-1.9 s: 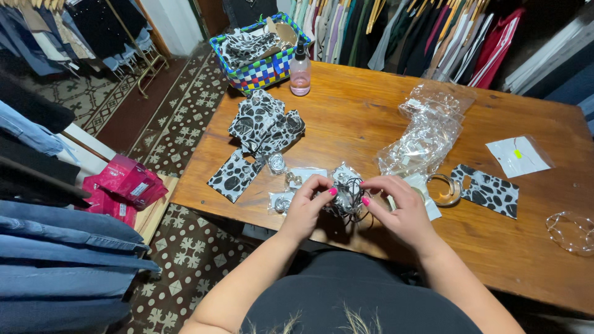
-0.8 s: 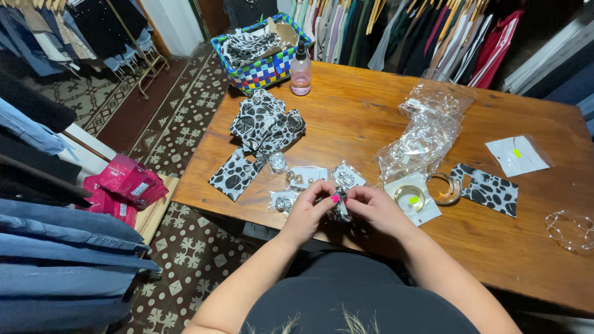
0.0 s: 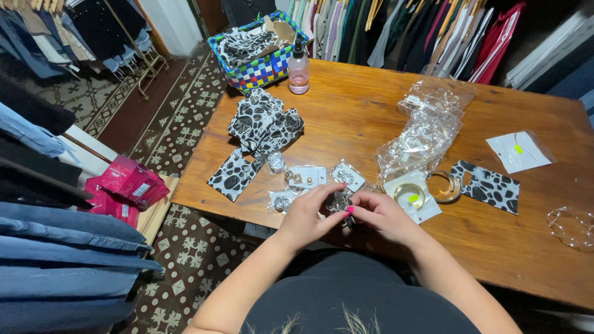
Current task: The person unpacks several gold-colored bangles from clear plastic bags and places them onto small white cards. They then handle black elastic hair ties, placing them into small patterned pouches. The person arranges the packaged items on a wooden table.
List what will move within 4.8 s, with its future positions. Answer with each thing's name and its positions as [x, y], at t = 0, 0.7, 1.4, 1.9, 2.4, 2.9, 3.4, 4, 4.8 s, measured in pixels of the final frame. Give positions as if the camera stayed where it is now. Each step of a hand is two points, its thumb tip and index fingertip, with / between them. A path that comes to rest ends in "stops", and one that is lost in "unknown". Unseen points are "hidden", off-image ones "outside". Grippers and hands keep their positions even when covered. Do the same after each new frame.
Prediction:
bunch of black elastic cords: [350, 217] [362, 223] [356, 214] [351, 213] [348, 217] stops
black-and-white patterned pouch: [338, 201] [340, 212] [335, 213] [322, 198] [338, 153] [343, 132] [336, 131] stops
black-and-white patterned pouch: hidden hidden hidden hidden hidden hidden [263, 115] [260, 129] [325, 226]
left hand: [346, 213]/[346, 187] [330, 197]/[321, 199] [326, 195]/[324, 187] [318, 178]/[321, 175] [328, 135]/[333, 128] [334, 116]/[330, 108] [268, 125]/[248, 105] [263, 139]/[263, 120] [321, 201]/[328, 217]
right hand: [349, 208]/[351, 214] [356, 205]/[360, 207] [353, 219]/[350, 199] [353, 209]/[355, 204] [348, 219]/[349, 206] [348, 218]/[350, 207] [349, 218]/[350, 210] [353, 222]/[348, 206] [337, 223]/[334, 218]

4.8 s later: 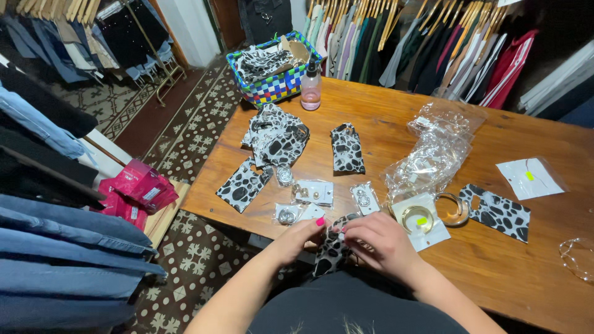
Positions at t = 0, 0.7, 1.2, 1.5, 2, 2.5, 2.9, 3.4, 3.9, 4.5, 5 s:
black-and-white patterned pouch: [333, 245] [327, 211] [334, 217] [335, 229] [344, 227] [331, 209] [333, 211] [329, 211] [337, 204] [347, 198] [353, 199]
clear packet of silver jewelry on a white card: [365, 199] [363, 198] [367, 181] [355, 216] [364, 235] [369, 236] [370, 235] [362, 233] [372, 227] [377, 219] [381, 217]
left hand: [330, 219]/[336, 236] [317, 211]/[318, 217] [324, 219]/[322, 216] [333, 219]/[330, 218] [339, 215]/[336, 218] [355, 229]/[352, 228] [353, 231]/[351, 227] [355, 225]/[349, 227] [360, 231]/[357, 232] [361, 233]/[359, 230] [361, 235]/[362, 230]
right hand: [345, 243]/[343, 237] [365, 199]/[372, 184] [364, 192]/[370, 175] [361, 232]/[366, 214] [361, 244]/[363, 233] [360, 241]/[364, 229] [372, 233]/[376, 225] [366, 229]/[368, 224] [378, 218]/[382, 214] [389, 211]/[395, 211] [395, 208]/[404, 210]

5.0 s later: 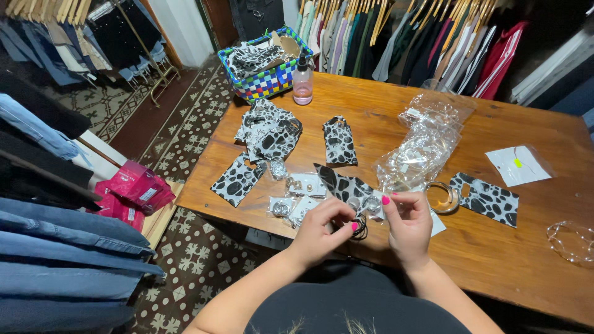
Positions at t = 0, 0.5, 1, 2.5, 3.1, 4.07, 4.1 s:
black-and-white patterned pouch: [345, 189] [340, 197] [364, 197] [328, 161] [297, 148] [318, 144] [319, 145]
clear packet of silver jewelry on a white card: [373, 206] [387, 212] [403, 219] [349, 200] [313, 191] [341, 183] [343, 184]
left hand: [353, 224]/[354, 219] [362, 214]/[358, 207] [393, 231]/[394, 225] [322, 190]/[324, 174] [284, 177]/[269, 166] [311, 172]/[304, 168] [315, 173]/[306, 168]
right hand: [387, 198]/[395, 198] [368, 222]/[371, 222] [402, 210]/[413, 214] [355, 193]/[362, 198] [325, 183]/[328, 187] [350, 179]/[345, 175] [353, 179]/[347, 176]

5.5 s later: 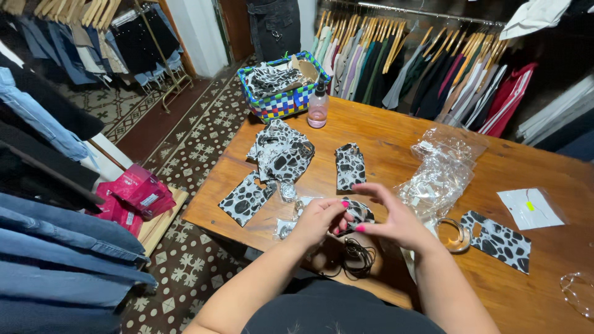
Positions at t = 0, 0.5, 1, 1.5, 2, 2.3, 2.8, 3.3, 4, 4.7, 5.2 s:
black-and-white patterned pouch: [355, 213] [352, 159] [356, 146] [363, 142] stops
black-and-white patterned pouch: [289, 160] [289, 160] [289, 160] [289, 160] [299, 158] [314, 174] [273, 199] [256, 200] [292, 201] [306, 204] [282, 205]
small clear packet of silver jewelry: [288, 191] [288, 191] [288, 191] [288, 191] [288, 191] [287, 190] [287, 188] [286, 186] [308, 203] [318, 210] [313, 211]
left hand: [347, 205]/[351, 220] [303, 203]/[311, 199] [282, 208]/[289, 204] [273, 200]/[273, 193] [288, 173]/[288, 171] [299, 197]/[303, 193] [279, 211]/[271, 212] [259, 212]/[256, 210] [285, 205]/[282, 198] [301, 205]/[299, 197] [313, 218]/[308, 207]
right hand: [351, 230]/[356, 186] [353, 173]/[356, 162] [357, 156]/[365, 134] [333, 202]/[338, 181] [331, 200]/[332, 185] [343, 177]/[341, 166] [289, 214]/[287, 203] [283, 194]/[292, 174] [308, 209]/[313, 194] [328, 216]/[318, 208] [320, 219]/[312, 212]

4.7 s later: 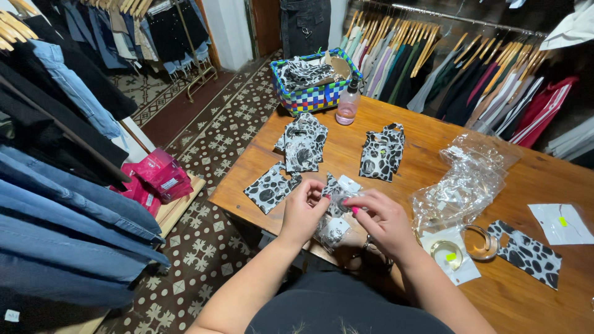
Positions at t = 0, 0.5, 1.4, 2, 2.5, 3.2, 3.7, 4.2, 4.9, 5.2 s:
black-and-white patterned pouch: [333, 197] [310, 195] [320, 218] [340, 234] [341, 238] [322, 201] [339, 225] [331, 221] [347, 228] [350, 226]
small clear packet of silver jewelry: [345, 203] [341, 203] [348, 224] [356, 222] [361, 224] [361, 222] [361, 221] [353, 228] hidden hidden
left hand: [325, 198]/[324, 190] [337, 212]/[333, 200] [345, 212]/[352, 203] [340, 210]/[347, 201] [342, 213]/[359, 211] [362, 226]/[374, 217] [343, 218]/[356, 203] [345, 219]/[358, 205] [343, 211]/[352, 204] [345, 209]/[357, 203]
right hand: [354, 210]/[344, 202] [346, 212]/[338, 205] [355, 230]/[350, 219] [362, 242]/[355, 226] [378, 243]/[367, 238] [365, 234]/[364, 234] [386, 230]/[378, 228] [371, 236]/[370, 235] [370, 240]/[367, 223] [383, 259]/[389, 241]

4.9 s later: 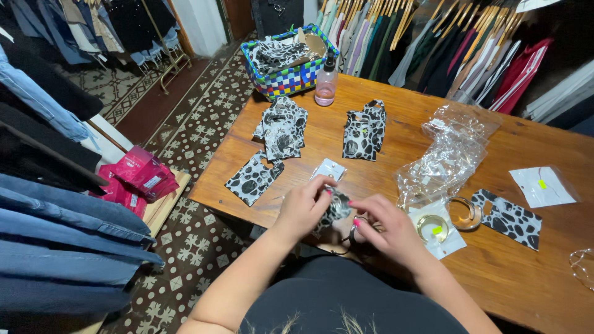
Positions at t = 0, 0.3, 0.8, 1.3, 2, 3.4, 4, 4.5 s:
bunch of black elastic cords: [358, 233] [364, 235] [378, 225] [362, 220] [377, 220] [373, 212] hidden hidden
black-and-white patterned pouch: [332, 211] [335, 208] [340, 199] [331, 198] [331, 198] [334, 193] [325, 194] hidden
left hand: [326, 194]/[335, 186] [328, 193]/[339, 185] [353, 202]/[350, 175] [369, 226]/[366, 232] [368, 236]/[367, 246] [360, 205]/[344, 199] [357, 206]/[347, 207] [363, 216]/[353, 218]
right hand: [356, 220]/[351, 204] [371, 238]/[376, 218] [383, 222]/[383, 218] [376, 218]/[371, 204] [380, 215]/[365, 217] [374, 219]/[367, 209] [352, 212]/[358, 213] [356, 232]/[361, 228]

